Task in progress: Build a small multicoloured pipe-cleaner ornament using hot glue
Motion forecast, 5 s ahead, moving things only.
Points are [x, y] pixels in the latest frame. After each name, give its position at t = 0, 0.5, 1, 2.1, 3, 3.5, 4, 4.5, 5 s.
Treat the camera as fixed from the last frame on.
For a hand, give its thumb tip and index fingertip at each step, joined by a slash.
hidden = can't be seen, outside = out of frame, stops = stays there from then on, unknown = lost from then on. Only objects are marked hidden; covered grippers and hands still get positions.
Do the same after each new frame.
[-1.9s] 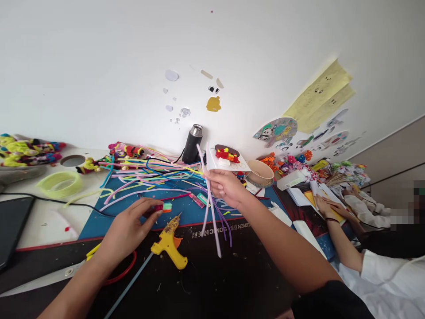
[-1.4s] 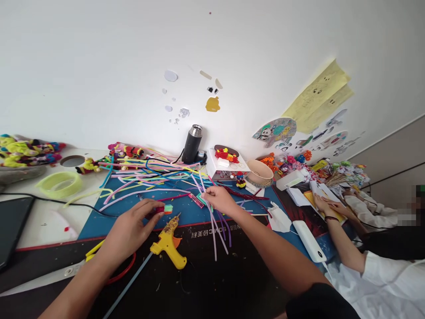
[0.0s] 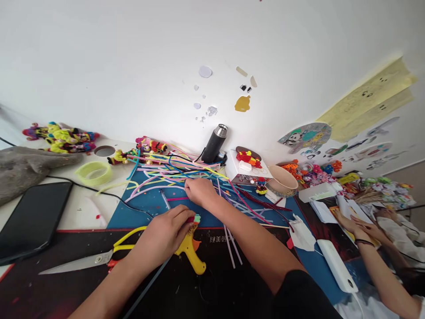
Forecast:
small multicoloured pipe-cleaner ornament: [196, 219] [193, 215] [187, 206] [189, 207] [184, 201] [192, 210] [185, 201] stops
long pale lilac pipe cleaner: [168, 187] [174, 181] [202, 180] [210, 217] [209, 237] [216, 263] [226, 246] [216, 255] [210, 256]
left hand: [192, 220]/[197, 218] [189, 218]/[193, 216] [189, 208]/[184, 203] [188, 212]/[185, 201] [181, 206]/[177, 196] [191, 216]/[186, 203] [185, 205]/[179, 199] [186, 206]/[182, 195] [184, 202]/[180, 197]
right hand: [187, 186]/[187, 188] [190, 184]/[190, 186] [220, 199]/[224, 203] [216, 235]/[219, 238] [208, 241]/[209, 242] [193, 234]/[194, 234] [211, 218]/[208, 226] [196, 225]/[197, 233] [190, 231]/[189, 238]

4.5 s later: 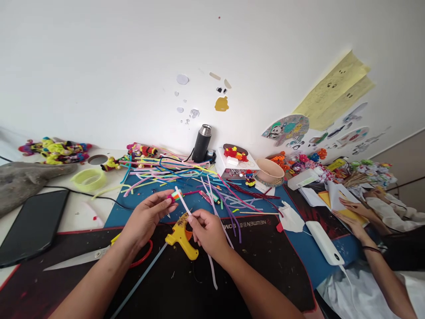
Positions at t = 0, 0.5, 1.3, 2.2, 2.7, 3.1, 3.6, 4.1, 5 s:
long pale lilac pipe cleaner: [203, 237] [200, 240] [199, 247] [202, 246] [200, 254] [204, 253] [208, 250] [213, 253] [234, 243]
right hand: [186, 216]/[189, 224] [182, 223]/[182, 229] [180, 232]/[180, 237] [181, 227]/[181, 227] [170, 219]/[173, 217] [172, 216]/[174, 220] [184, 206]/[183, 216] [190, 209]/[188, 219] [215, 203]/[214, 209]

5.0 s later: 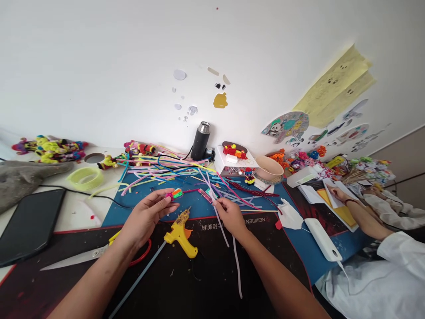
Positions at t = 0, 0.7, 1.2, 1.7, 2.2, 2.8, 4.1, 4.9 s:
small multicoloured pipe-cleaner ornament: [176, 194] [182, 200] [182, 203] [184, 207] [184, 213] [176, 201] [159, 192] [113, 178]
yellow hot glue gun: [179, 234] [179, 234] [179, 234] [179, 234] [179, 234] [179, 234] [179, 233] [206, 212]
long pale lilac pipe cleaner: [233, 240] [209, 241] [208, 242] [210, 251] [205, 264] [195, 257] [153, 238] [171, 217]
left hand: [174, 195]/[173, 191] [180, 202]/[180, 198] [184, 206]/[182, 200] [180, 209]/[183, 204] [177, 210]/[185, 209] [171, 199]/[175, 202] [152, 190]/[155, 194] [106, 173]/[120, 176]
right hand: [214, 201]/[213, 207] [189, 196]/[188, 198] [186, 198]/[188, 201] [193, 198]/[196, 212] [182, 213]/[170, 229] [178, 221]/[168, 236] [178, 251]/[184, 230] [202, 218]/[203, 222]

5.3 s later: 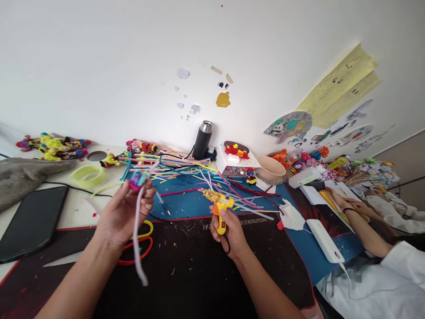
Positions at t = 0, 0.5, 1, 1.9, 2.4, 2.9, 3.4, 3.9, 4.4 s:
small multicoloured pipe-cleaner ornament: [137, 181] [158, 188] [161, 190] stops
yellow hot glue gun: [220, 205] [211, 190] [208, 191] [210, 191] [211, 191] [208, 193] stops
long pale lilac pipe cleaner: [136, 225] [150, 232] [152, 234] [150, 237] stops
left hand: [126, 180]/[137, 174] [153, 189]/[162, 187] [158, 188]/[162, 190] stops
right hand: [221, 207]/[212, 210] [210, 193]/[197, 199] [201, 193]/[193, 203] [202, 191]/[200, 206] [202, 192]/[202, 208] [199, 194]/[200, 214] [199, 194]/[200, 214] [200, 194]/[201, 215] [198, 197]/[200, 218]

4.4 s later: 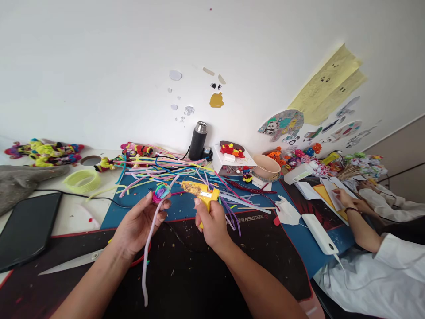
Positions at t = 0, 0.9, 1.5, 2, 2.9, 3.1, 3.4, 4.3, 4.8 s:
right hand: [195, 197]/[197, 218] [200, 194]/[202, 213] [199, 194]/[200, 213] [200, 193]/[202, 210] [201, 192]/[202, 208] [201, 193]/[201, 208] [202, 192]/[202, 207] [202, 194]/[200, 206] [198, 196]/[196, 210]

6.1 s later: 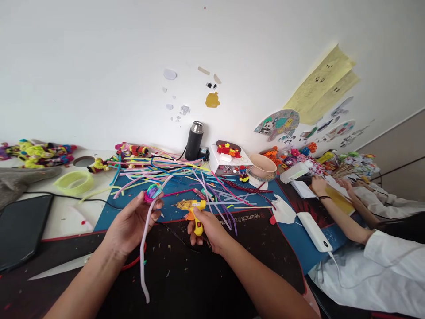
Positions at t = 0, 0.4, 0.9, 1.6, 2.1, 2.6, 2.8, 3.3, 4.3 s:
small multicoloured pipe-cleaner ornament: [153, 192] [155, 194] [159, 196] [168, 202] [168, 197] [170, 194] [171, 195] [173, 197] [174, 200]
yellow hot glue gun: [195, 207] [190, 217] [190, 228] [190, 228] [190, 228] [190, 228] [190, 228] hidden hidden
long pale lilac pipe cleaner: [143, 238] [145, 240] [144, 242] [152, 246] [172, 249] [189, 262] [183, 259] [186, 262] [187, 265]
left hand: [149, 189]/[153, 196] [153, 191]/[156, 196] [156, 193]/[162, 196] [166, 200]/[170, 200] [163, 197]/[167, 199] [168, 196]/[169, 192] [171, 198]/[170, 193] [175, 202]/[171, 195] [176, 204]/[173, 198]
right hand: [193, 204]/[188, 218] [188, 214]/[199, 232] [188, 205]/[187, 212] [178, 196]/[177, 199] [181, 194]/[183, 200] [175, 209]/[181, 214] [177, 210]/[183, 216] [179, 213]/[186, 216] [179, 216]/[185, 217]

